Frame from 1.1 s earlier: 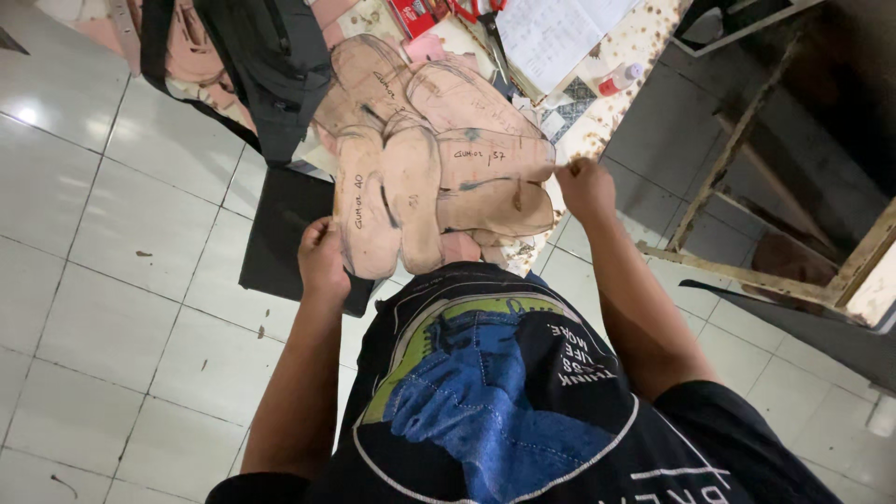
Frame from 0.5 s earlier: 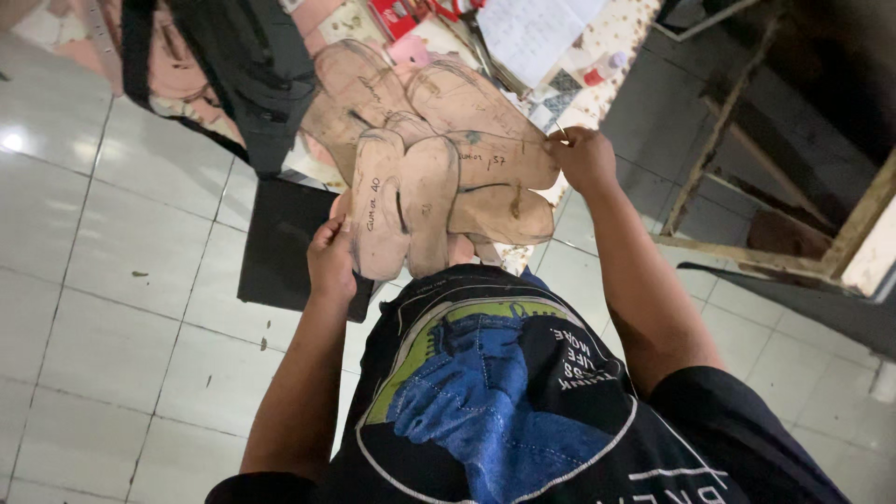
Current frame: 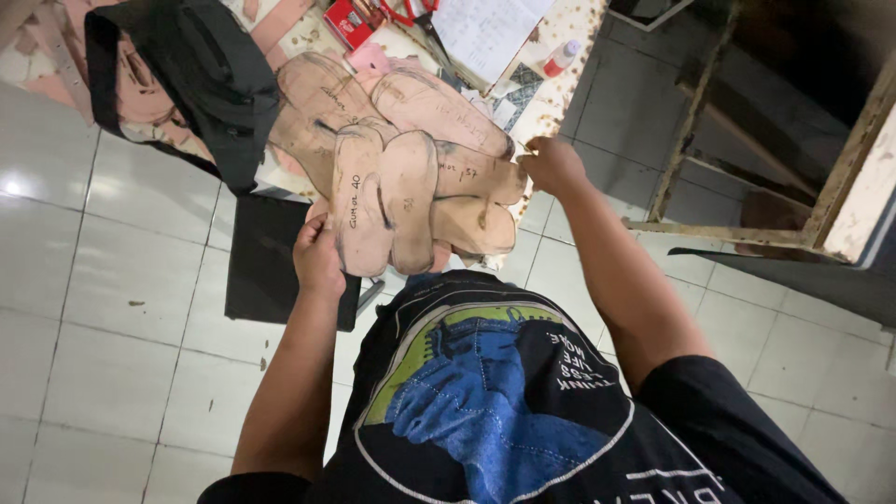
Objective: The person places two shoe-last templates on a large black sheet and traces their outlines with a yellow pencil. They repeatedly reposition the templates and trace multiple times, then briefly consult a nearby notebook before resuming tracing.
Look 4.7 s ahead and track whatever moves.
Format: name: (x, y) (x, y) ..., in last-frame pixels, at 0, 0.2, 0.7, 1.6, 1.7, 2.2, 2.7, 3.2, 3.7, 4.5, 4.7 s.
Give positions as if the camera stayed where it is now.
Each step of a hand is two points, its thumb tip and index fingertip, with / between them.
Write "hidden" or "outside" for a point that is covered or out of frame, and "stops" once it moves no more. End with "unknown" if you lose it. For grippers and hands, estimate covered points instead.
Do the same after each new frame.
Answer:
pink double-sole template: (440, 120) (434, 122) (483, 82) (704, 224) (691, 238) (842, 213) (865, 215) (885, 188) outside outside outside
tan double-sole template marked 40: (384, 200) (391, 210) (376, 193) (462, 170) (453, 162) (471, 156) (536, 186) (536, 186) hidden hidden hidden
thin yellow pencil: (529, 151) (510, 139) (579, 128) (784, 298) (797, 291) outside outside outside outside outside outside
left hand: (335, 208)/(335, 200) (342, 223)/(342, 216) (340, 224)/(335, 211) (413, 188)/(402, 182) (409, 184)/(394, 183) (450, 124)/(417, 112) (818, 186)/(805, 166) (872, 189)/(856, 178) (850, 182)/(821, 154) (876, 131)/(887, 99) (878, 130)/(887, 102)
right hand: (513, 156)/(522, 143) (493, 149)/(509, 134) (575, 132)/(585, 132) (761, 291)/(758, 289) (775, 283)/(771, 283) outside outside outside outside outside outside

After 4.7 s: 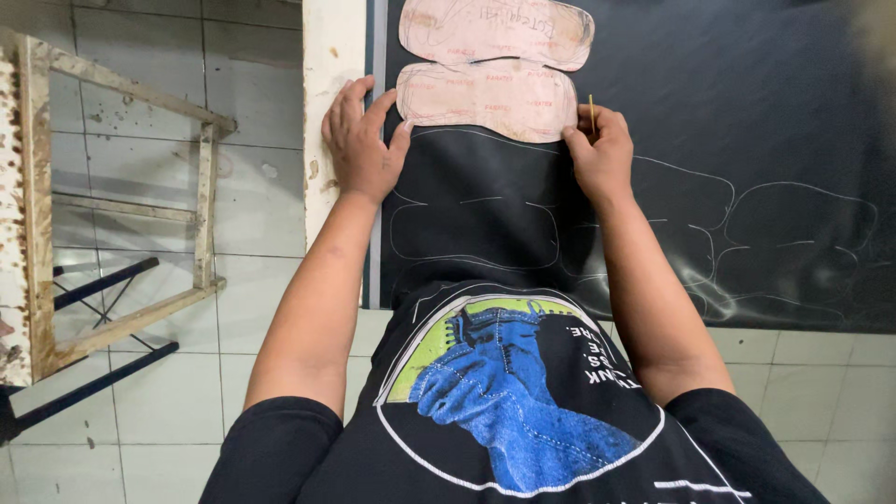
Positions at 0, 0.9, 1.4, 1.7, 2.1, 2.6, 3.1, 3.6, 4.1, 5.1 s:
thin yellow pencil: (591, 112) (591, 117) (588, 115) (587, 115) (587, 116) (588, 117) (587, 115) (581, 121) (574, 89) hidden
left hand: (410, 125)/(395, 92) (411, 125)/(398, 95) (407, 127)/(394, 98) (406, 126)/(394, 97) (406, 124)/(395, 95) (406, 126)/(397, 96) (404, 125)/(395, 97) (404, 129)/(412, 103) (522, 140)/(518, 96) (539, 157)/(546, 110)
right hand: (565, 124)/(579, 106) (565, 134)/(582, 100) (563, 137)/(582, 104) (562, 136)/(580, 103) (562, 137)/(579, 103) (562, 138)/(580, 104) (562, 137)/(578, 105) (559, 134)/(576, 105) (571, 97)/(578, 94) (410, 107)/(417, 106)

